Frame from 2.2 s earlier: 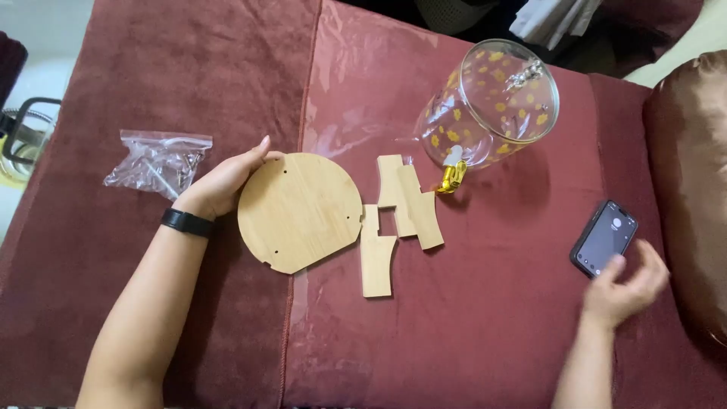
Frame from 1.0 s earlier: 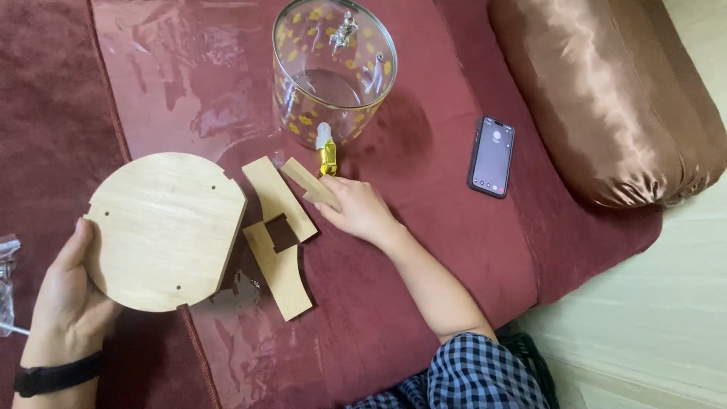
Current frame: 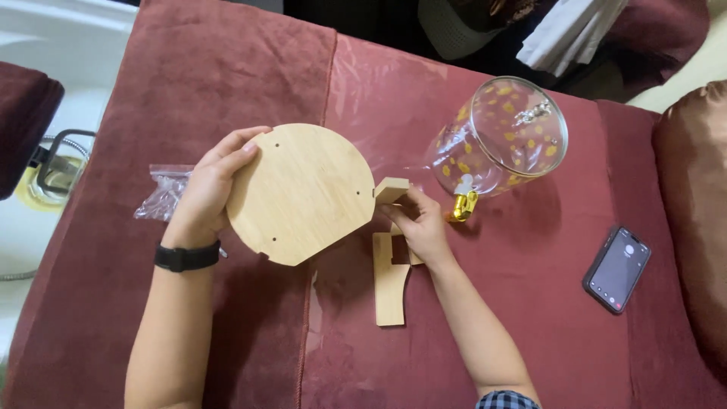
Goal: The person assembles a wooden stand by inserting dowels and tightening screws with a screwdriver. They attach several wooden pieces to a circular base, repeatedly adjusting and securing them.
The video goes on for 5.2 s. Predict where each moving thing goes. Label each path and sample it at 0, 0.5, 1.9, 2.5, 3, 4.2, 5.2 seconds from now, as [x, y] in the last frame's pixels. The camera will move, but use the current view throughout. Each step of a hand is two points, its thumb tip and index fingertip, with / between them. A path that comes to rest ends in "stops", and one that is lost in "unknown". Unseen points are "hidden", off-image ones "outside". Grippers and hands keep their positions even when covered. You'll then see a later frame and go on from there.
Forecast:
round wooden base: [300, 193] [308, 198] [311, 181] [318, 185] [324, 190] [317, 190] [270, 184]
notched wooden leg: [390, 193] [393, 193] [383, 184] [390, 187] [402, 194] [399, 191] [451, 197]
left hand: [251, 147]/[260, 129] [264, 152]/[274, 140] [296, 153]/[297, 131] [300, 157]/[300, 134] [311, 160]/[308, 131] [289, 166]/[302, 151] [234, 150]/[261, 111]
right hand: [382, 207]/[384, 190] [387, 207]/[388, 190] [387, 206]/[376, 188] [387, 209]/[380, 196] [402, 207]/[402, 189] [407, 191]/[410, 173] [446, 210]/[461, 194]

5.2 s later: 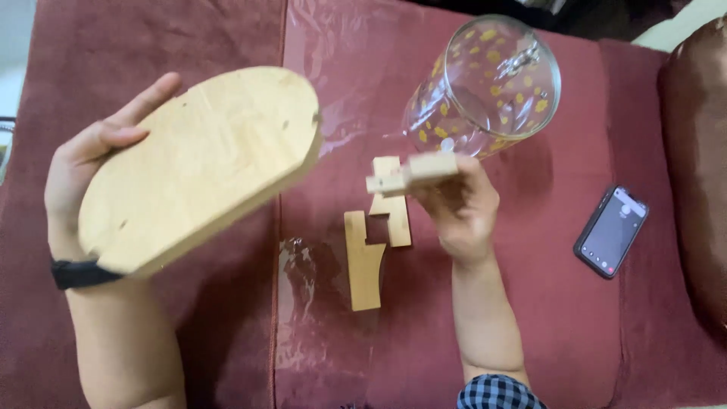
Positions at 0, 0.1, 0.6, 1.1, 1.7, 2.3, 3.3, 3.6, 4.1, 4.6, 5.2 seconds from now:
round wooden base: [200, 170] [197, 191] [275, 195] [276, 188] [261, 206] [271, 178] [332, 179] [344, 151] [315, 160] [292, 174] [295, 174]
notched wooden leg: [416, 174] [418, 192] [416, 182] [404, 204] [402, 254] [366, 178] [403, 157] [411, 152] [392, 153] hidden hidden
left hand: [140, 134]/[174, 80] [136, 139]/[176, 85] [191, 164]/[212, 87] [218, 158]/[213, 102] [200, 194]/[191, 141] [246, 149]/[236, 99] [279, 130]/[279, 127] [283, 119]/[284, 110] [268, 135]/[254, 106] [264, 146]/[255, 110] [265, 145]/[257, 110]
right hand: [413, 187]/[428, 168] [417, 194]/[430, 179] [400, 195]/[416, 173] [395, 199]/[402, 187] [395, 245]/[399, 225] [352, 187]/[358, 170] [157, 182]/[131, 178] [167, 159]/[166, 161] [162, 137]/[170, 141] [354, 166]/[361, 161] [356, 168]/[353, 154]

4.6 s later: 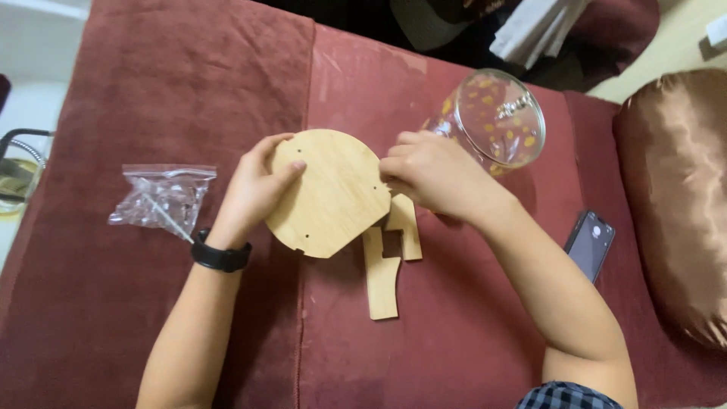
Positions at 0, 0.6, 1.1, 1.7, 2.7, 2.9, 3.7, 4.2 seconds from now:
round wooden base: [326, 193] [329, 193] [328, 193] [332, 186] [322, 210] [316, 217] [325, 270] [286, 242]
notched wooden leg: hidden hidden hidden [408, 178] [393, 172] [380, 163] [378, 201] [375, 239]
small metal screw: hidden [377, 184] [380, 183] [383, 182] [373, 184] [362, 183] [363, 223] [351, 241]
left hand: [304, 168]/[295, 136] [305, 167]/[298, 136] [304, 166]/[297, 135] [310, 158]/[303, 129] [280, 192]/[261, 162] [266, 212]/[248, 188] [295, 285]/[252, 248] [260, 224]/[247, 167]
right hand: [388, 186]/[395, 182] [382, 190]/[381, 177] [388, 196]/[383, 191] [417, 186]/[422, 136] [381, 192]/[398, 144] [361, 212]/[389, 153] [360, 270]/[380, 188] [386, 251]/[378, 235]

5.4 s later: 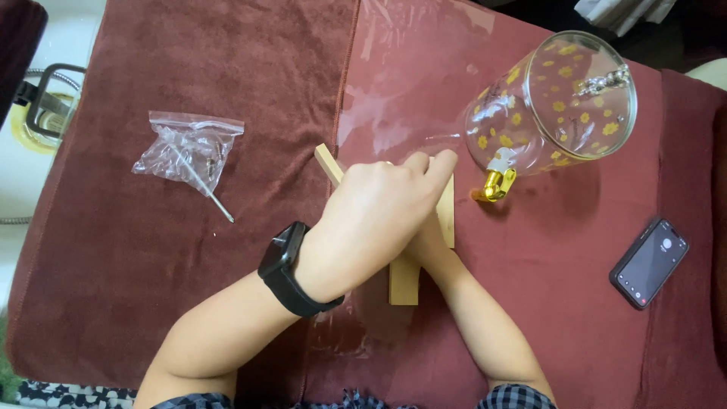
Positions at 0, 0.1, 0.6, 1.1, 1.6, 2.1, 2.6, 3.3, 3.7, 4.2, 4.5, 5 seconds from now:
round wooden base: hidden hidden [372, 251] [344, 150] [358, 155] [369, 165] [345, 200] [331, 195] [336, 220] [308, 222] [250, 206] [118, 156]
notched wooden leg: [335, 170] [335, 170] [327, 165] [434, 160] [443, 166] [456, 147] [409, 156] [376, 133] [352, 148] [339, 158] [250, 113] outside
small metal screw: hidden hidden hidden [406, 163] [418, 167] [429, 155] [392, 179] [367, 168] hidden hidden hidden outside
left hand: [396, 180]/[419, 189] [401, 182]/[423, 188] [396, 164]/[425, 139] [300, 131]/[290, 81] [330, 139]/[309, 97] [333, 160]/[304, 124] [309, 224]/[282, 197] [326, 222]/[261, 136] [334, 207]/[350, 127] [316, 198]/[350, 139] [262, 168]/[253, 89] [7, 114]/outside
right hand: [379, 203]/[395, 220] [380, 199]/[396, 216] [357, 212]/[378, 229] [425, 168]/[431, 159] [433, 175]/[436, 162] [408, 194]/[477, 135] [411, 179]/[420, 131] [396, 158]/[381, 121] [375, 177]/[344, 159] [374, 186]/[354, 167] [383, 154]/[401, 105] [217, 208]/[206, 206]

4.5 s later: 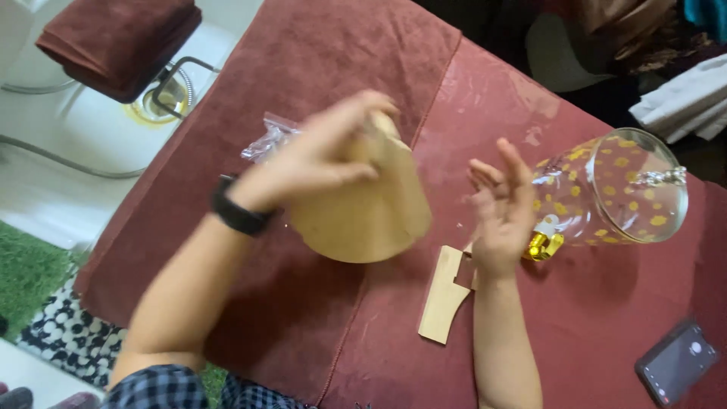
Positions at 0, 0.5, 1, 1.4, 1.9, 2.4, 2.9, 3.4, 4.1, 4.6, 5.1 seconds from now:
round wooden base: [359, 202] [264, 138] [341, 142] [398, 234] [452, 351] [451, 336] [451, 337] [458, 336] [453, 347] [448, 324] [463, 299]
notched wooden leg: [384, 131] [166, 42] [260, 36] [365, 118] [487, 269] [481, 246] [483, 246] [496, 252] [503, 278] [491, 254] [505, 225]
thin metal screwdriver: hidden hidden hidden hidden [663, 354] [585, 290] [568, 283] [578, 291] [546, 327] [550, 323] [547, 288]
small metal screw: hidden [199, 74] [289, 73] [390, 194] [475, 296] [472, 274] [473, 272] [483, 278] [487, 299] [486, 283] [489, 272]
left hand: [378, 174]/[393, 113] [221, 90]/[216, 48] [309, 90]/[304, 47] [395, 182]/[395, 125] [475, 314]/[489, 261] [480, 286]/[482, 249] [479, 286]/[480, 248] [489, 294]/[490, 254] [483, 303]/[494, 272] [480, 289]/[498, 250] [489, 259]/[523, 222]
right hand: [469, 188]/[496, 153] [299, 202]/[286, 198] [288, 211]/[274, 211] [478, 288]/[467, 281] [651, 351]/[621, 340] [556, 288]/[556, 280] [544, 280]/[544, 275] [541, 289]/[556, 288] [560, 349]/[581, 365] [572, 348]/[567, 345] [551, 307]/[551, 301]

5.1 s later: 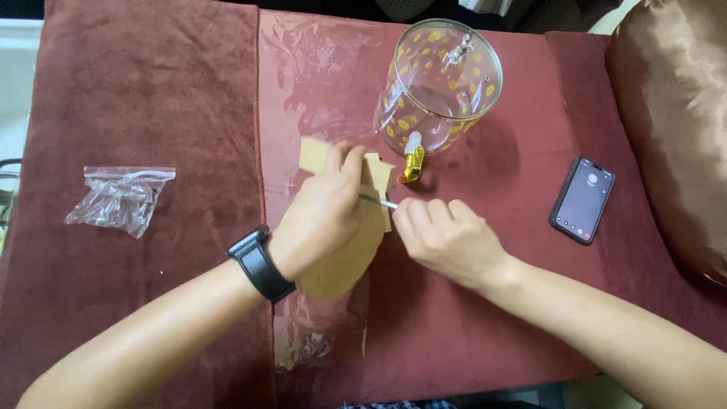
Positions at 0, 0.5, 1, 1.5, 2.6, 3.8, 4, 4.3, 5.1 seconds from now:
round wooden base: [344, 250] [361, 245] [377, 241] [362, 234] [380, 245] [328, 213] [319, 195] [307, 195] [297, 179]
notched wooden leg: [345, 166] [359, 159] [348, 166] [349, 179] [377, 190] [314, 159] [306, 165] [296, 170] [288, 139]
thin metal screwdriver: [384, 203] [400, 209] [390, 202] [385, 281] [468, 238] [358, 180] [348, 197] [335, 204] [359, 168]
small metal screw: [367, 213] [363, 203] [358, 192] [356, 199] [387, 219] hidden hidden hidden hidden
left hand: [349, 203]/[360, 155] [357, 210]/[383, 151] [355, 196]/[348, 158] [348, 207]/[345, 161] [364, 229]/[365, 207] [313, 206]/[303, 166] [301, 221]/[298, 148] [265, 190]/[249, 125] [282, 191]/[259, 116]
right hand: [411, 217]/[413, 210] [419, 219]/[422, 224] [408, 227]/[409, 204] [387, 237]/[391, 227] [429, 241]/[433, 225] [334, 194]/[334, 176] [331, 195]/[330, 179] [326, 199]/[321, 185] [336, 166]/[329, 151]

